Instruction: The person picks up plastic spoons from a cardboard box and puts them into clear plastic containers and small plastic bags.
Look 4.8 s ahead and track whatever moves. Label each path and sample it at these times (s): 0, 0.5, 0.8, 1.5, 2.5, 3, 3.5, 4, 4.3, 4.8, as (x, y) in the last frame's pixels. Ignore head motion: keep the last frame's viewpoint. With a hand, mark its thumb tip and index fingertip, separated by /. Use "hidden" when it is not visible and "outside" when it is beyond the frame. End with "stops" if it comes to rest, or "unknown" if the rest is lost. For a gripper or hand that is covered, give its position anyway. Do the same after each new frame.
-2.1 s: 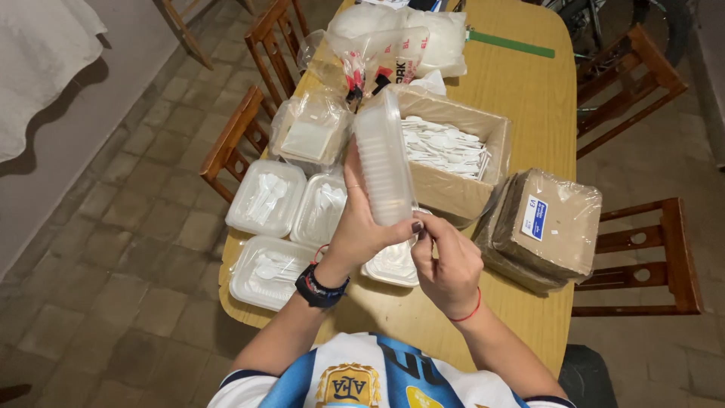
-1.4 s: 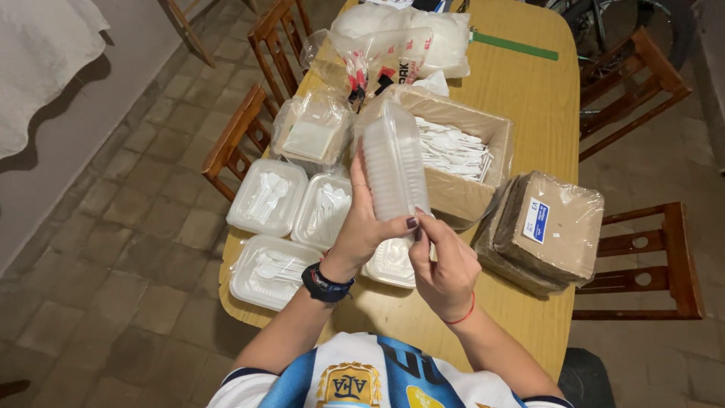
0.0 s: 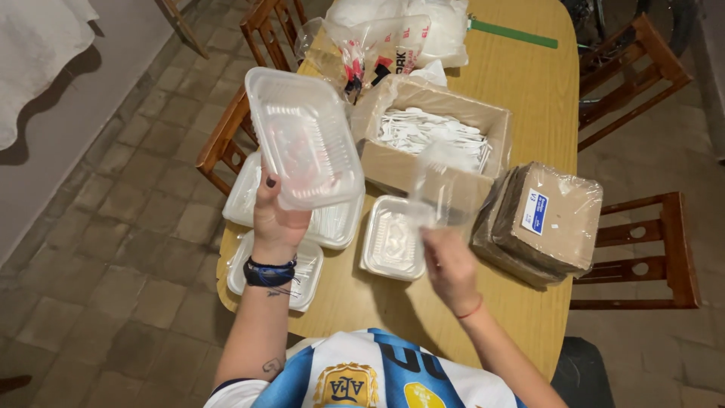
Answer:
stack of clear plastic containers: (304, 138) (305, 138) (313, 139) (387, 144) (391, 155) (390, 155) (385, 157) (396, 158) (396, 158) (381, 158)
clear plastic container: (446, 188) (398, 232) (399, 234) (395, 249) stops
left hand: (276, 180)/(282, 135) (277, 181)/(284, 133) (285, 182)/(288, 134) (396, 207)/(360, 130) (409, 219)/(359, 134) (412, 220)/(356, 135) (416, 227)/(355, 135) (423, 224)/(364, 131) (418, 222)/(366, 131) (390, 212)/(357, 141)
right hand: (427, 242)/(425, 235) (384, 273)/(382, 265) (381, 277)/(381, 269) (393, 238)/(403, 215) (429, 234)/(418, 224) (422, 231)/(414, 221) (418, 228)/(414, 221) (426, 230)/(422, 222) (424, 228)/(421, 221) (400, 259)/(409, 215)

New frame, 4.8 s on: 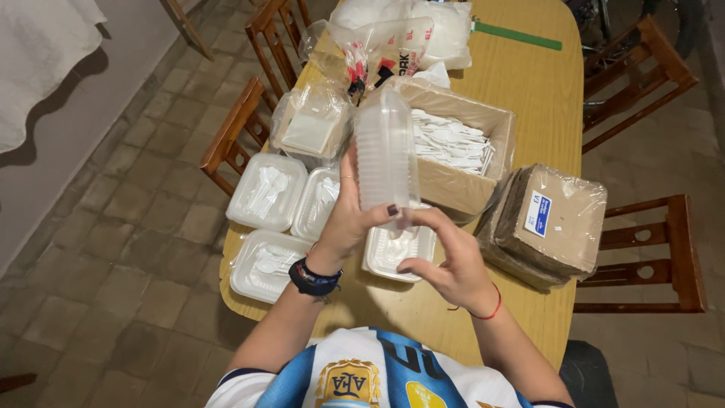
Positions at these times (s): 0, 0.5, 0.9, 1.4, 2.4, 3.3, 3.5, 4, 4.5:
stack of clear plastic containers: (384, 155) (371, 159) (294, 173) (287, 184) (320, 180) (482, 314) (483, 310) (489, 306) (489, 306)
clear plastic container: (408, 159) (421, 168) (403, 227) (398, 229) stops
left hand: (393, 209)/(361, 139) (369, 201)/(353, 140) (269, 208)/(273, 159) (258, 220)/(263, 168) (285, 222)/(299, 166) (430, 294)/(434, 261) (422, 287)/(427, 257) (402, 253)/(411, 231) (405, 247)/(409, 224)
right hand: (403, 256)/(412, 212) (439, 229)/(433, 217) (406, 261)/(399, 249) (381, 273)/(381, 254) (394, 243)/(392, 214) (511, 320)/(522, 312) (507, 318)/(522, 312) (423, 238)/(443, 220) (423, 242)/(443, 218)

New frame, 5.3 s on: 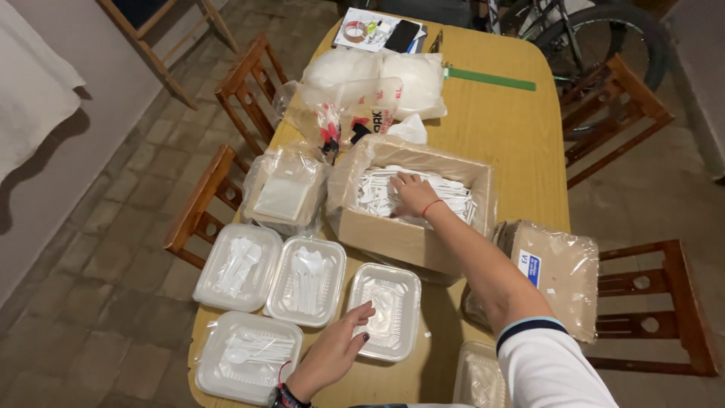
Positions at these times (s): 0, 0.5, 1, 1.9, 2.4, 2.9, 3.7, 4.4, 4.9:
white plastic spoon: hidden hidden hidden (432, 211) (424, 224) (411, 265) (391, 318) stops
white plastic spoon: hidden hidden hidden hidden hidden hidden (432, 231) (420, 237) (408, 240)
left hand: (362, 337)/(368, 304) (368, 328)/(376, 301) (377, 266)/(385, 245) (425, 208)/(442, 205) (428, 214)/(419, 206) (405, 270)/(399, 273) (413, 235)/(415, 234) (421, 234)/(420, 232) (409, 234)/(410, 235)
right hand: (395, 210)/(390, 179) (408, 205)/(403, 197) (426, 199)/(427, 188) (450, 181)/(438, 185) (434, 194)/(435, 188) (461, 188)/(458, 182) (445, 200)/(451, 199) (427, 213)/(425, 201) (432, 216)/(434, 191)

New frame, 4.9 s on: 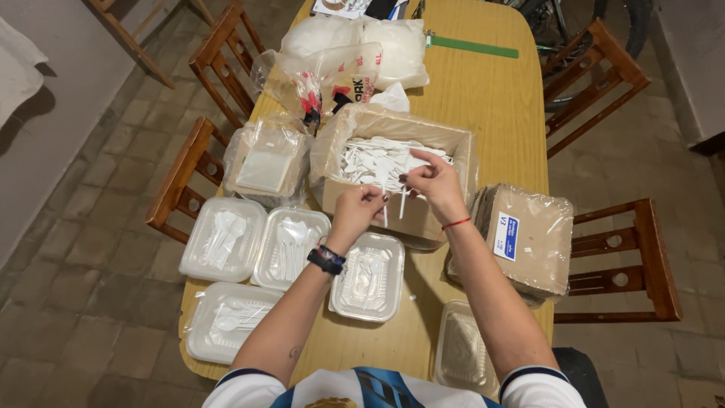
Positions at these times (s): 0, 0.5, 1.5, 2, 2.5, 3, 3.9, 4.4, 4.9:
white plastic spoon: (384, 204) (371, 262) hidden hidden hidden hidden hidden hidden hidden
white plastic spoon: (404, 196) (417, 196) (374, 207) (366, 265) hidden hidden hidden hidden hidden
white plastic spoon: hidden hidden hidden hidden (413, 175) (395, 225) (366, 258) hidden hidden
left hand: (385, 198)/(386, 199) (371, 280)/(370, 276) (368, 221)/(363, 213) (366, 285)/(365, 281) (374, 256)/(367, 253) (388, 227)/(392, 242) (375, 277)/(367, 275) (378, 259)/(360, 272) (370, 193)/(372, 184)
right hand: (406, 178)/(408, 154) (416, 176)/(424, 154) (423, 156)/(423, 156) (399, 182)/(407, 178) (409, 177)/(415, 172) (407, 216)/(403, 212) (388, 174)/(393, 167) (401, 176)/(403, 172) (390, 194)/(393, 192)

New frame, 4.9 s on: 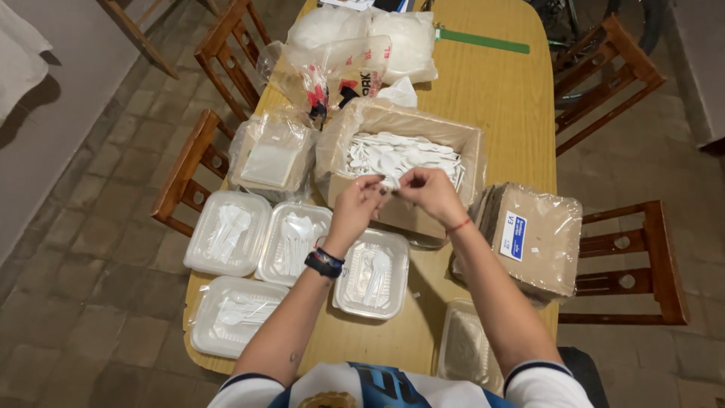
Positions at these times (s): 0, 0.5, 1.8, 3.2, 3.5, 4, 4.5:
white plastic spoon: (386, 187) (377, 220) hidden hidden hidden hidden hidden
white plastic spoon: (393, 184) (426, 187) (385, 211) hidden hidden hidden hidden
white plastic spoon: hidden hidden hidden hidden (432, 164) (408, 221) (376, 259)
left hand: (380, 190)/(383, 181) (377, 227)/(371, 230) (386, 213)/(385, 214) (381, 257)/(375, 255) (374, 227)/(380, 227) (402, 231)/(400, 227) (380, 273)/(373, 273)
right hand: (400, 191)/(403, 188) (421, 204)/(427, 203) (399, 227)/(400, 225) (423, 163)/(422, 161) (430, 160)/(431, 158) (417, 205)/(412, 201) (419, 161)/(416, 159)

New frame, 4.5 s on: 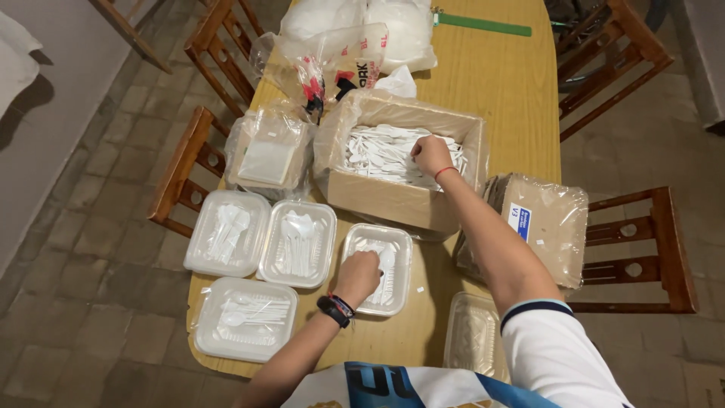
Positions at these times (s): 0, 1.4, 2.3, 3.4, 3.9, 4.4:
white plastic spoon: hidden (407, 199) (374, 250) hidden hidden hidden
white plastic spoon: hidden hidden hidden (401, 214) (376, 252) hidden
left hand: (380, 270)/(372, 269) (396, 209)/(395, 204) (378, 266)/(371, 267) (396, 223)/(394, 220) (383, 268)/(376, 270) (386, 267)/(371, 268)
right hand: (416, 154)/(413, 153) (421, 186)/(415, 180) (377, 158)/(387, 154) (413, 200)/(410, 195) (406, 148)/(403, 146) (404, 156)/(402, 155)

